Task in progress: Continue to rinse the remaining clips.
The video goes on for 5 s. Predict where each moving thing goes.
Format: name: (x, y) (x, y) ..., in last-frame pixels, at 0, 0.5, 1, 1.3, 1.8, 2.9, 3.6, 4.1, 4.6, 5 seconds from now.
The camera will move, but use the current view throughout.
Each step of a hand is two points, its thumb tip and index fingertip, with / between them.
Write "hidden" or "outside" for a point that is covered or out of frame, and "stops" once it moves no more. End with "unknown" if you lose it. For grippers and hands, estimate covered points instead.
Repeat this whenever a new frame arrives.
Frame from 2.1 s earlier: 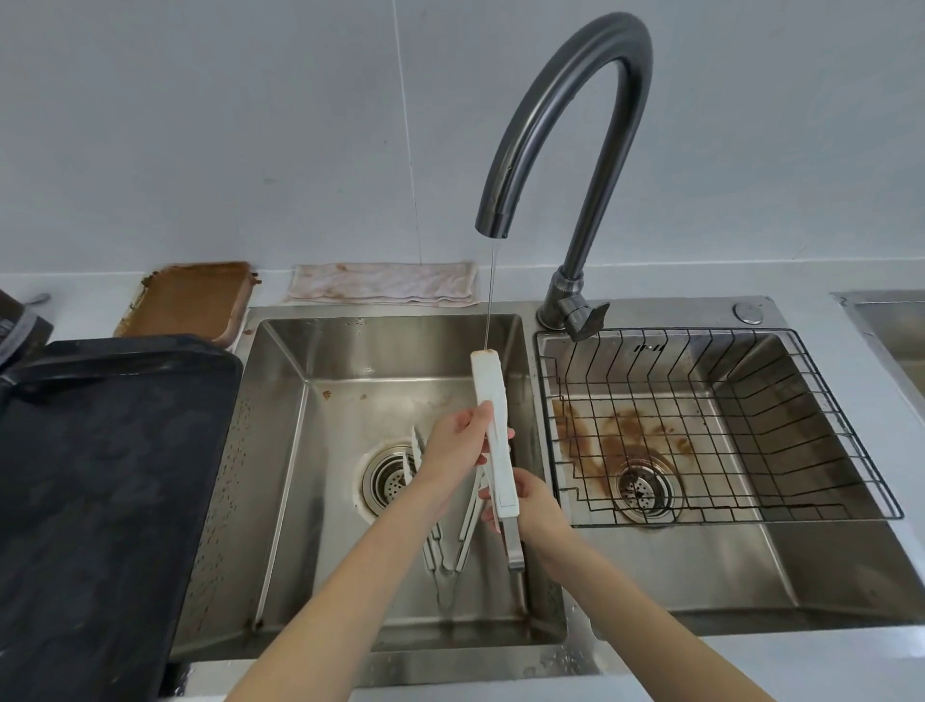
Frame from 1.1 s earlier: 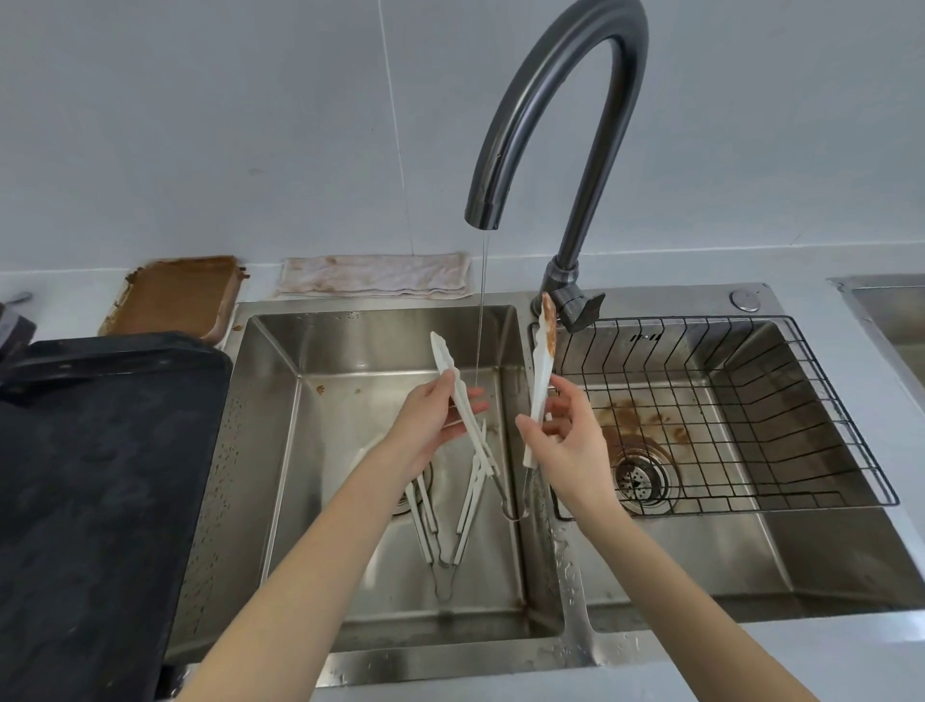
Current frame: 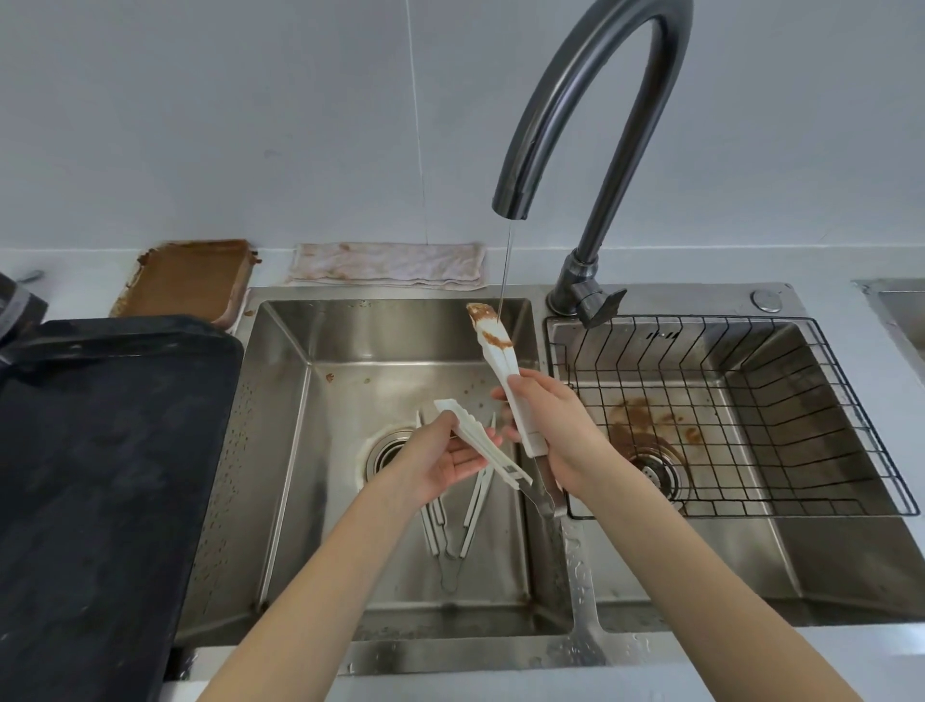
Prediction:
white tongs: (503, 417) (502, 396) (502, 438) (502, 430) (467, 409) (465, 405) (460, 405) (470, 403) (515, 389) (565, 380)
left hand: (461, 422)/(485, 426) (467, 404)/(485, 411) (459, 424)/(479, 429) (455, 413)/(476, 420) (407, 349)/(412, 362) (454, 328)/(448, 326) (399, 340)/(418, 341) (416, 363)/(438, 366) (476, 354)/(504, 359) (524, 344)/(541, 347)
right hand: (510, 378)/(495, 383) (499, 346)/(476, 353) (518, 414)/(498, 410) (518, 394)/(505, 399) (501, 361)/(485, 360) (499, 332)/(487, 324) (486, 277)/(478, 271) (495, 275)/(485, 266) (526, 251)/(506, 240) (590, 231)/(565, 236)

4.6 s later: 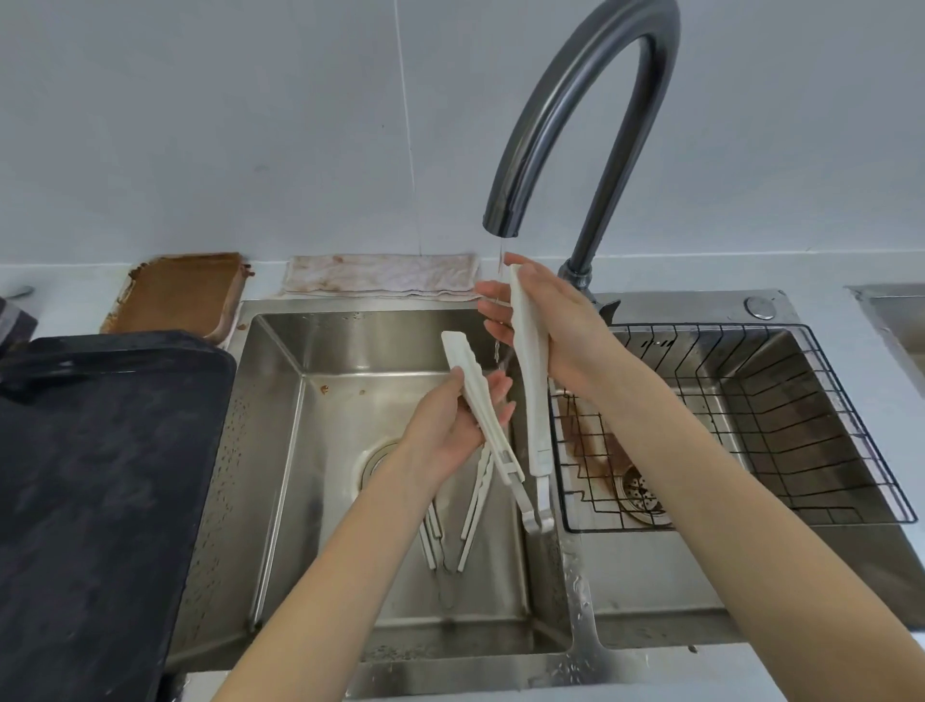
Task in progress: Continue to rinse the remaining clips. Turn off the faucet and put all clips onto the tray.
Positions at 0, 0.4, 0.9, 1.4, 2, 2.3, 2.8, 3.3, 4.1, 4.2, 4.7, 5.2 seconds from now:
white tongs: (510, 402) (560, 393) (549, 410) (458, 472) (445, 519) (445, 533) (448, 532) (452, 529) (463, 445) (472, 438) (509, 445) (509, 436)
nested bunch of white tongs: (452, 514) (452, 514) (452, 514) (452, 514) (452, 514) (452, 514) (452, 514) (462, 498) (479, 395) (488, 385) (515, 378) (506, 374)
left hand: (470, 367)/(499, 371) (519, 357)/(536, 359) (503, 361)/(512, 360) (416, 432)/(425, 431) (397, 480)/(401, 470) (403, 494)/(402, 487) (413, 491)/(399, 496) (439, 497)/(411, 484) (475, 354)/(459, 340) (490, 343)/(470, 325) (518, 295)/(519, 333) (452, 308)/(483, 324)
right hand: (519, 265)/(498, 254) (583, 245)/(557, 251) (607, 276)/(573, 288) (489, 432)/(505, 418) (485, 489)/(497, 483) (482, 501)/(499, 496) (471, 486)/(506, 486) (459, 500)/(502, 486) (474, 415)/(470, 417) (479, 401)/(473, 400) (488, 400)/(482, 394) (514, 395)/(519, 385)

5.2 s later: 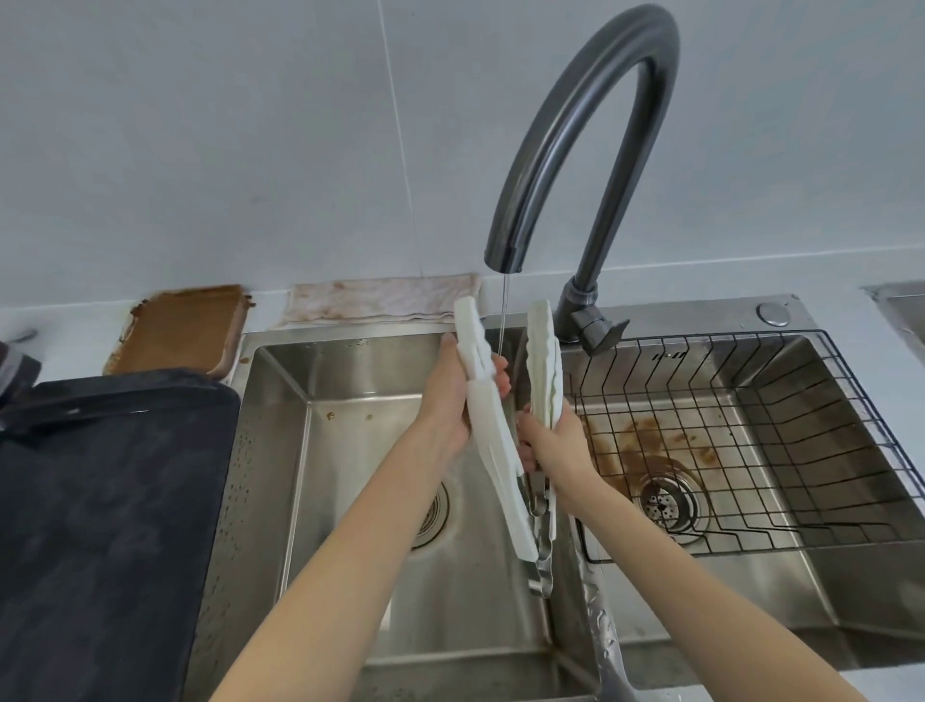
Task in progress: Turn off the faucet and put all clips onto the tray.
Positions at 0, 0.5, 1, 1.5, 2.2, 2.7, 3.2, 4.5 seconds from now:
white tongs: (520, 466) (511, 468) (474, 447) (444, 467) (430, 501) (433, 491) (458, 481) (507, 468)
nested bunch of white tongs: (515, 398) (504, 414) (474, 401) (450, 426) (439, 459) (436, 445) (446, 429) (507, 426)
left hand: (456, 336)/(489, 352) (486, 393)/(457, 384) (457, 392)/(443, 384) (430, 435)/(413, 422) (421, 469)/(404, 451) (413, 452)/(395, 438) (410, 400)/(407, 386) (481, 371)/(484, 383)
right hand: (523, 421)/(528, 410) (520, 414)/(534, 415) (490, 364)/(498, 352) (471, 364)/(463, 368) (484, 374)/(468, 405) (466, 381)/(463, 382) (462, 317)/(449, 326) (624, 312)/(629, 311)

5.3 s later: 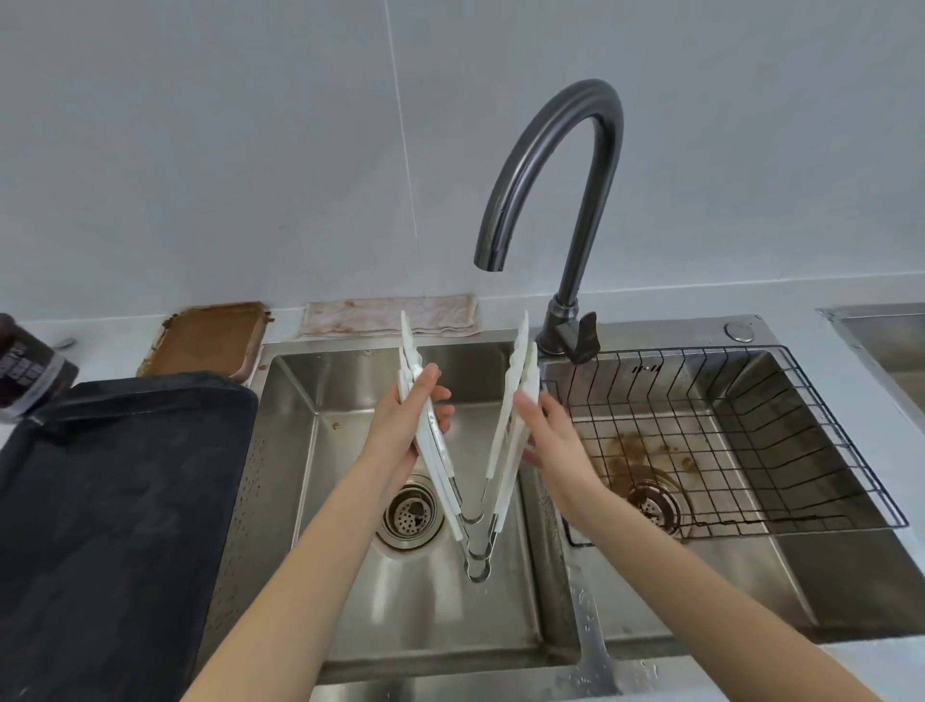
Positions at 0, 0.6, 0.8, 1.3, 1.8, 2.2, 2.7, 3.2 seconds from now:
white tongs: (474, 466) (458, 504) (449, 549) (439, 525) (323, 518) (175, 507) (165, 522) (159, 524)
nested bunch of white tongs: (470, 420) (457, 454) (446, 507) (440, 481) (322, 475) (184, 463) (169, 484) (160, 490)
left hand: (437, 364)/(442, 374) (440, 452)/(439, 447) (432, 503)/(439, 510) (421, 484)/(416, 478) (303, 479)/(302, 470) (161, 464)/(163, 451) (144, 497)/(143, 497) (148, 488)/(88, 455)
right hand: (507, 393)/(526, 390) (478, 480)/(477, 481) (458, 518)/(460, 531) (447, 498)/(448, 512) (336, 475)/(346, 497) (200, 466)/(228, 490) (170, 498)/(243, 434) (173, 506)/(221, 438)

